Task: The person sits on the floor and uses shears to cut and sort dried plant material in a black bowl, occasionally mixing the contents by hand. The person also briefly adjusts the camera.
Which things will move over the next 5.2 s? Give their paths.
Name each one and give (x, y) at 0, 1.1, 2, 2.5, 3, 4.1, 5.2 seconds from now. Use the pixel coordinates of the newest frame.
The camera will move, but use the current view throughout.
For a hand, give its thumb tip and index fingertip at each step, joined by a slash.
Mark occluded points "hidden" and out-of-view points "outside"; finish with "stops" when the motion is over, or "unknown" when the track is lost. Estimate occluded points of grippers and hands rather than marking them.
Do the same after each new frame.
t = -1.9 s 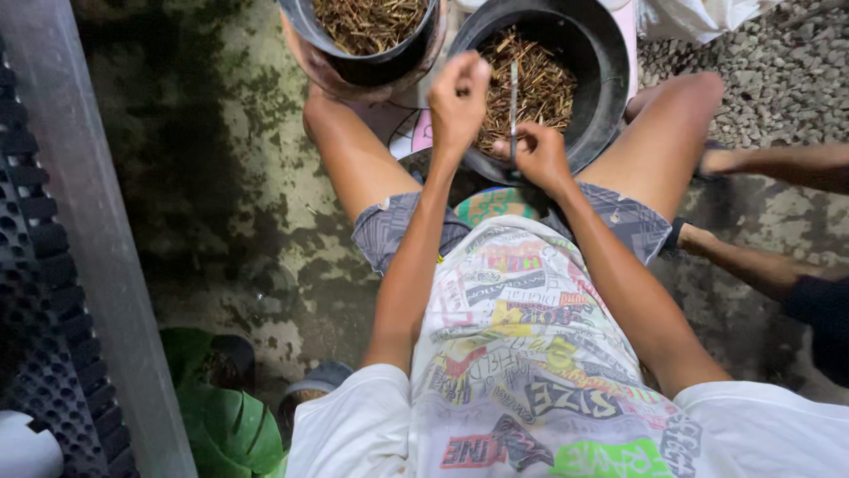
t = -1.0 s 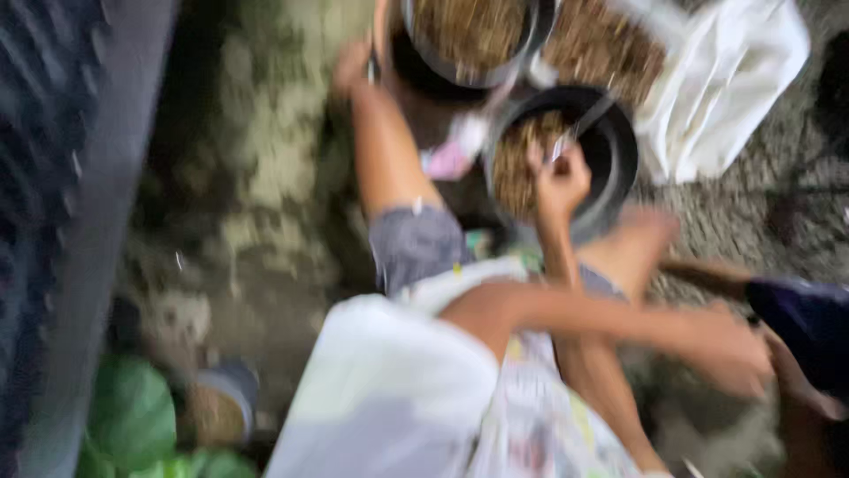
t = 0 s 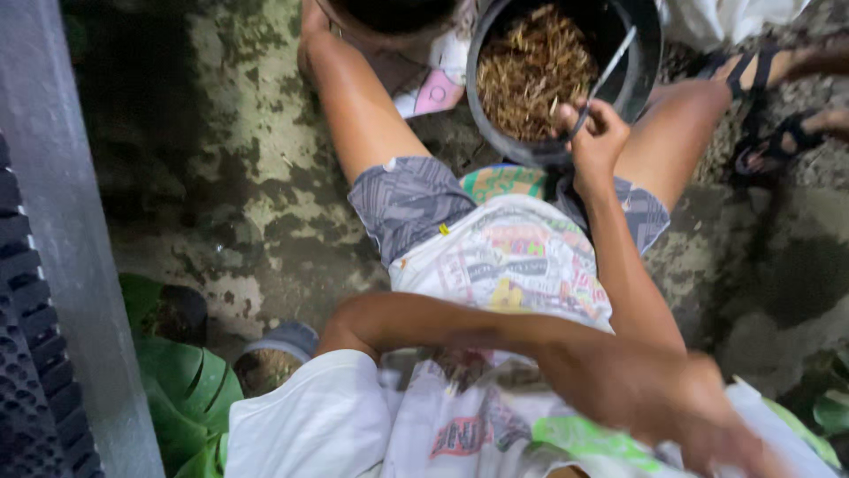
metal shears with dark handles: (596, 90) (575, 90) (568, 104) (561, 111) (547, 124) (547, 106) (557, 87)
left hand: (736, 470)/outside (728, 473)/(795, 434) unknown
right hand: (564, 111)/(574, 104) (550, 97)/(563, 89) (559, 88)/(555, 104) (561, 137)/(572, 113) (572, 145)/(582, 140) (559, 137)/(559, 115) (559, 97)/(548, 85)

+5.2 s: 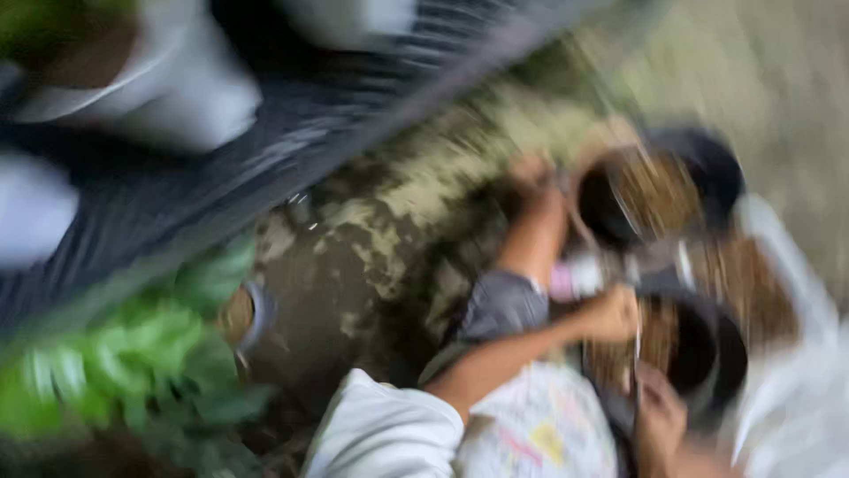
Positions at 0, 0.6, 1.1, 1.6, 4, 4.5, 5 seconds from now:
metal shears with dark handles: (637, 365) (630, 381) (608, 369) (600, 366) hidden (641, 389) (611, 387)
large black bowl of dried plant material: (663, 356) (663, 356) (663, 356) (663, 356) (663, 356) (661, 374) (659, 370)
left hand: (642, 312)/(636, 310) (654, 335)/(649, 332) (623, 326)/(614, 326) (617, 314)/(610, 316) (611, 321)/(603, 321) (593, 302)/(592, 282) (585, 304)/(592, 290)
right hand: (633, 373)/(631, 358) (614, 397)/(622, 390) (602, 389)/(606, 380) (591, 384)/(599, 374) unknown

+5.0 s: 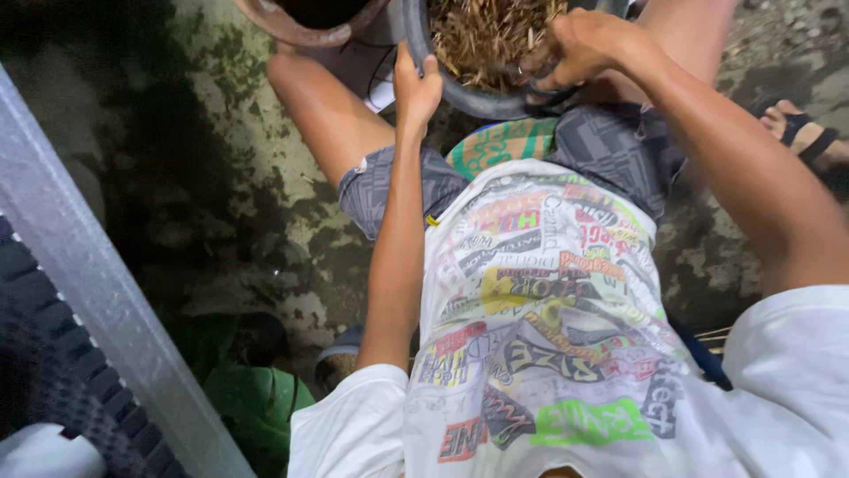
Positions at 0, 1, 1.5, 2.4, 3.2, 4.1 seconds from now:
metal shears with dark handles: (537, 64) outside outside stops
large black bowl of dried plant material: (507, 29) outside outside (584, 12) (562, 23) (561, 16)
left hand: (430, 51)/(419, 30) (416, 10)/(412, 9) outside/(408, 2) outside/(431, 27) (404, 33)/(406, 39) (391, 60)/(401, 69)
right hand: (535, 95)/(523, 68) outside outside/(669, 4) (714, 37)/(682, 74) (686, 61)/(660, 96) (686, 61)/(654, 92)

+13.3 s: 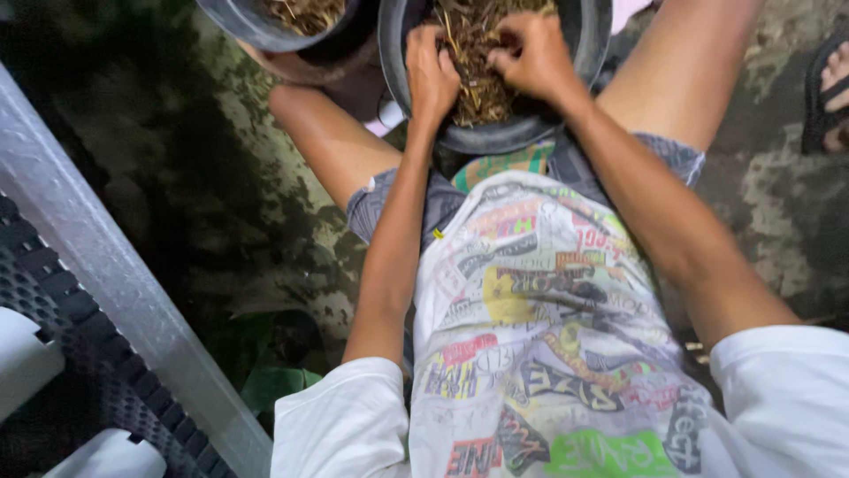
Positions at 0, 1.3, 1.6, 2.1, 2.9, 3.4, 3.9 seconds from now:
left hand: (445, 41)/(443, 13) (449, 43)/(443, 42) (433, 39)/(442, 20) (454, 33)/(463, 25) (420, 29)/(428, 6) (416, 21)/(426, 27) (412, 25)/(429, 33)
right hand: (472, 46)/(482, 14) (486, 72)/(475, 43) (495, 69)/(490, 54) (503, 39)/(504, 25) (481, 51)/(495, 44) (478, 54)/(491, 45) (499, 20)/(503, 26)

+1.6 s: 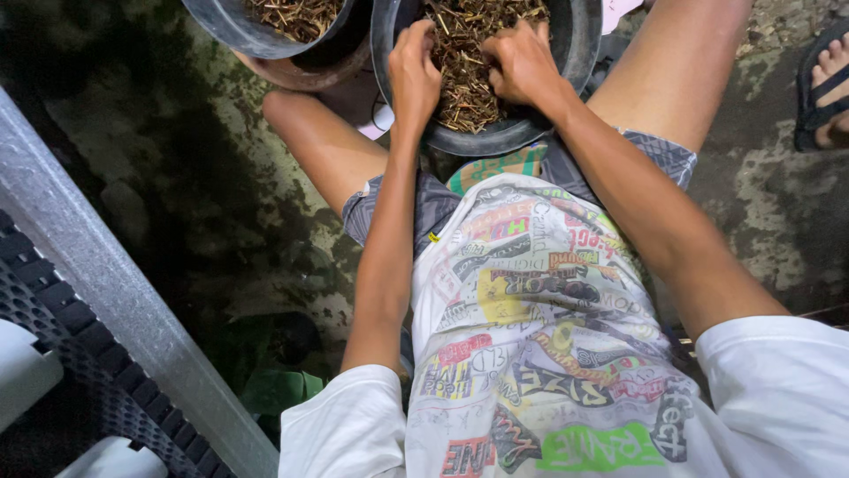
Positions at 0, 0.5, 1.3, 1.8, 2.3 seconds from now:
left hand: (426, 40)/(435, 21) (446, 34)/(455, 26) (413, 31)/(420, 8) (409, 22)/(419, 29) (405, 27)/(422, 35)
right hand: (488, 69)/(483, 55) (496, 39)/(496, 25) (474, 51)/(488, 45) (471, 54)/(484, 45) (491, 21)/(495, 26)

